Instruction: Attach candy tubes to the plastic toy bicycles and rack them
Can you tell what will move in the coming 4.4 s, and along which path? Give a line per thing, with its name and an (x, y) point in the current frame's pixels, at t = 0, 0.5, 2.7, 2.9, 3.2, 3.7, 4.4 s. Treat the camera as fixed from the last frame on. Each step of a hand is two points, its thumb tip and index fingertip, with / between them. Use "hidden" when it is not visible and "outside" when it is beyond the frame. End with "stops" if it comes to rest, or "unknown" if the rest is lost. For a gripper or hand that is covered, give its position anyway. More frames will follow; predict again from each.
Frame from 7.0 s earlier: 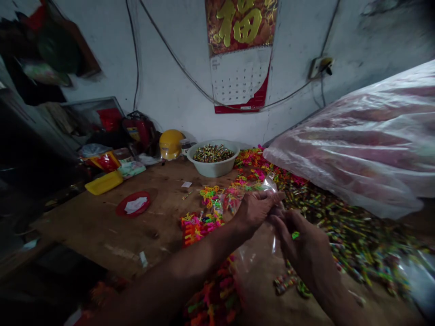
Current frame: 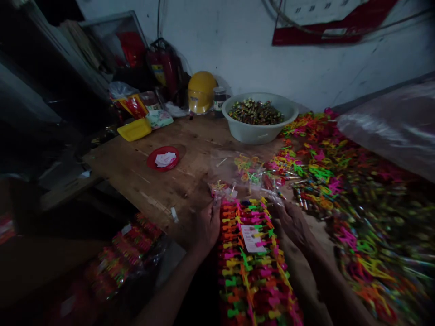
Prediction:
clear plastic packaging bag: (246, 177) (289, 192) hidden (289, 246) (274, 260) (277, 302) outside
left hand: (218, 203)/(224, 200) (249, 202)/(254, 200) unknown
right hand: (275, 202)/(272, 212) (321, 247)/(309, 233) unknown

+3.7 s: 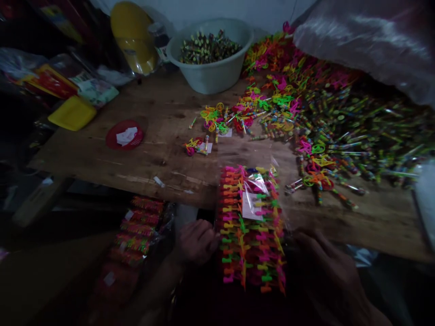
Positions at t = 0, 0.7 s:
clear plastic packaging bag: (251, 205) (251, 224)
left hand: (216, 233)/(212, 241) (212, 268)/(202, 281)
right hand: (297, 249)/(290, 239) (300, 280)/(295, 288)

